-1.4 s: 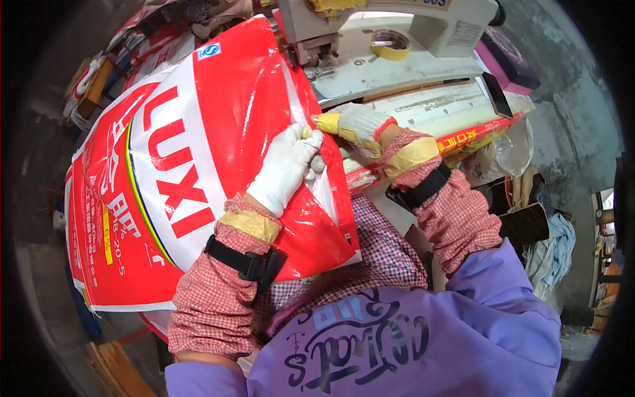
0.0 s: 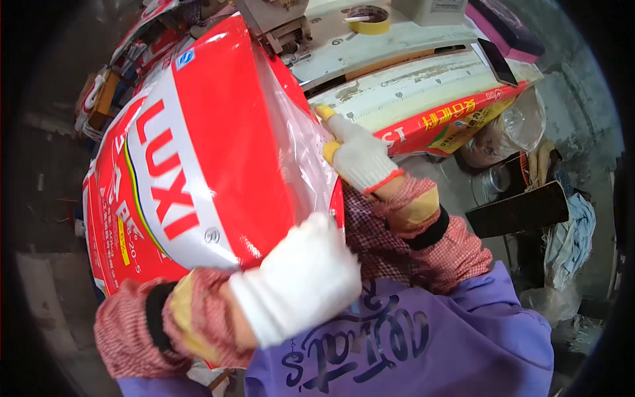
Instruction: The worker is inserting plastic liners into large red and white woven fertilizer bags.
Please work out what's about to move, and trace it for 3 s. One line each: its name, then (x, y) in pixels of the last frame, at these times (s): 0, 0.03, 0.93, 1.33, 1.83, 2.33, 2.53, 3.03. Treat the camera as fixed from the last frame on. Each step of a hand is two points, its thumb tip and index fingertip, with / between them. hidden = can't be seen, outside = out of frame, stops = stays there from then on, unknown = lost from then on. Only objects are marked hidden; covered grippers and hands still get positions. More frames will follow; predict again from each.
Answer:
red and white woven LUXI fertilizer bag: (203, 164) (200, 165) (193, 169) (206, 129) (218, 155) (206, 157) (196, 157) (177, 161)
translucent plastic liner: (303, 154) (298, 154) (299, 154) (284, 160) (293, 150) (283, 144) (277, 144) (285, 138)
left hand: (347, 255)/(335, 258) (343, 261)/(333, 263) (337, 290)/(334, 290) (262, 252)/(257, 236) (335, 260)/(334, 262) (312, 217)/(315, 205) (296, 210)/(303, 185) (276, 170)/(272, 142)
right hand: (331, 140)/(321, 116) (330, 141)/(319, 115) (333, 189)/(332, 188) (338, 241)/(342, 248) (343, 215)/(330, 208) (350, 232)/(352, 222) (365, 232)/(363, 224) (372, 223)/(362, 218)

